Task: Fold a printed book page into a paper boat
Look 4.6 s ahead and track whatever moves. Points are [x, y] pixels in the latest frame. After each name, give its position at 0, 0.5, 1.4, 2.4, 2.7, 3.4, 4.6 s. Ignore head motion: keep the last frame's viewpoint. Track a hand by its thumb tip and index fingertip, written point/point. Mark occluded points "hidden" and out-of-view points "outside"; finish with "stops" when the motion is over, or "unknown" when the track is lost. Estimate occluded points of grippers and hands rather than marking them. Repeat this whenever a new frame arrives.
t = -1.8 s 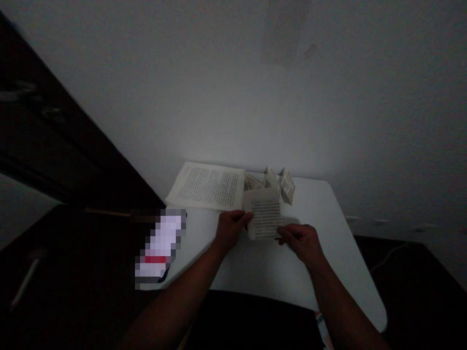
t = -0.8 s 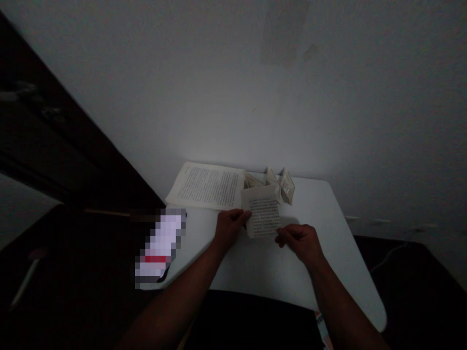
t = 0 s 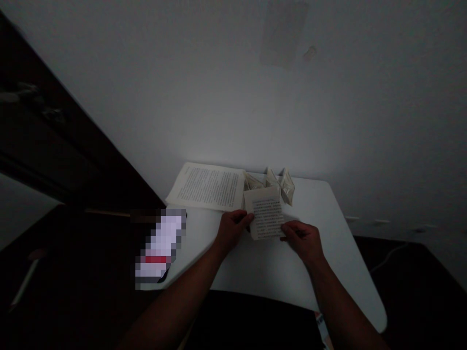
printed book page being folded: [264, 214] [265, 217] [267, 226] [269, 236] stops
left hand: [253, 216]/[253, 223] [252, 219]/[255, 216] [253, 219]/[253, 225] [265, 237]/[269, 231] [268, 244]/[274, 235] [269, 244]/[275, 237] [269, 248]/[275, 225]
right hand: [282, 227]/[280, 231] [285, 227]/[286, 215] [281, 228]/[284, 219] [280, 234]/[277, 233] [278, 237]/[276, 236] [277, 244]/[273, 218] [277, 260]/[277, 215]

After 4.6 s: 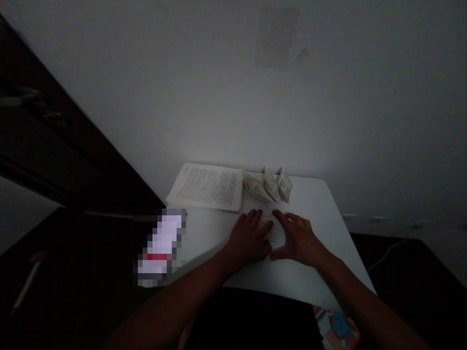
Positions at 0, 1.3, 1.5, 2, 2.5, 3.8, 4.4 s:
left hand: [267, 245]/[272, 223] [261, 243]/[271, 234] [261, 242]/[271, 233] [261, 243]/[271, 234] [267, 245]/[278, 232] [261, 241]/[257, 215] [240, 220]/[249, 205]
right hand: [275, 257]/[274, 213] [278, 236]/[274, 233] [277, 235]/[274, 232] [277, 249]/[274, 222] [278, 259]/[274, 215] [279, 264]/[275, 214] [280, 264]/[272, 220]

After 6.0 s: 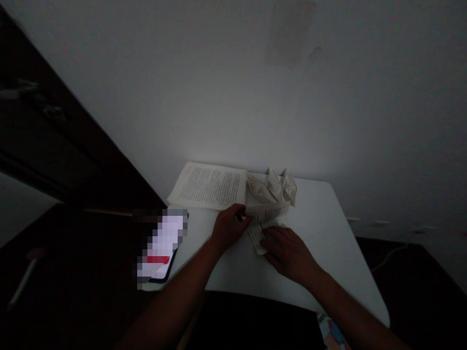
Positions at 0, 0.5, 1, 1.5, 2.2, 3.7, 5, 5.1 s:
left hand: [251, 219]/[246, 213] [248, 230]/[248, 231] [248, 230]/[247, 230] [248, 229]/[248, 229] [248, 228]/[248, 228] [262, 255]/[257, 231] [261, 254]/[255, 228] [261, 252]/[254, 228]
right hand: [269, 253]/[262, 245] [265, 250]/[262, 243] [265, 248]/[263, 246] [271, 242]/[267, 242] [275, 233]/[274, 241] [275, 227]/[276, 236] stops

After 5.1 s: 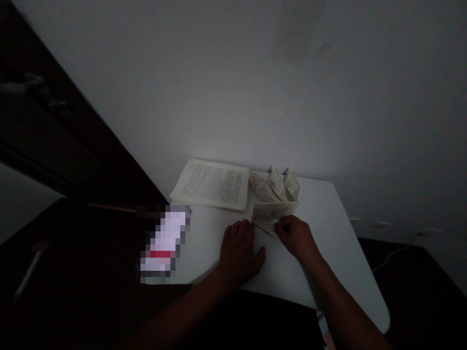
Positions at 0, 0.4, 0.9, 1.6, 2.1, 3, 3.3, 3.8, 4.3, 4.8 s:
left hand: [263, 250]/[256, 226] [264, 247]/[257, 222] [263, 248]/[254, 224] [263, 249]/[261, 228] [263, 248]/[261, 229] [264, 249]/[265, 228] [264, 249]/[268, 232] [264, 249]/[261, 227] stops
right hand: [278, 224]/[279, 232] [279, 225]/[280, 233] [278, 224]/[281, 234] [278, 224]/[279, 232] [278, 224]/[279, 232] [277, 224]/[279, 231] [277, 224]/[280, 231] [269, 228]/[280, 230] [274, 223]/[279, 231] [273, 224]/[278, 231]

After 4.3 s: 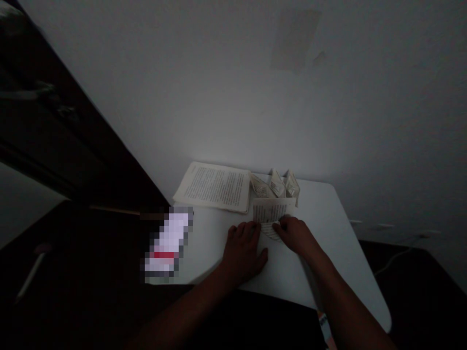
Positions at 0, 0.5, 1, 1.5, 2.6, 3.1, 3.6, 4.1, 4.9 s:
left hand: [266, 250]/[262, 227] [267, 250]/[264, 226] [268, 249]/[265, 225] [267, 249]/[264, 226] [263, 250]/[260, 229] [266, 255]/[267, 235] [271, 256]/[269, 232] [269, 257]/[274, 240] [270, 259]/[268, 233]
right hand: [275, 225]/[280, 233] [274, 225]/[280, 232] [275, 225]/[280, 231] [275, 226]/[282, 229] [275, 226]/[281, 229] [275, 226]/[281, 229] [275, 226]/[281, 231] [274, 226]/[281, 231] [275, 241]/[287, 243]

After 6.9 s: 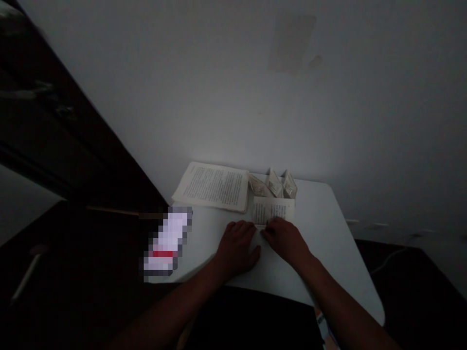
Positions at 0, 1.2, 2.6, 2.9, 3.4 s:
printed book page being folded: [274, 223] [274, 225] [272, 229] [273, 229] [274, 234]
left hand: [258, 248]/[259, 231] [249, 248]/[258, 232] [256, 224]/[250, 210] [253, 226]/[249, 210] [253, 229]/[253, 218]
right hand: [265, 232]/[267, 236] [274, 240]/[273, 241] [286, 225]/[291, 227] [287, 225]/[290, 224] [289, 228]/[290, 229]

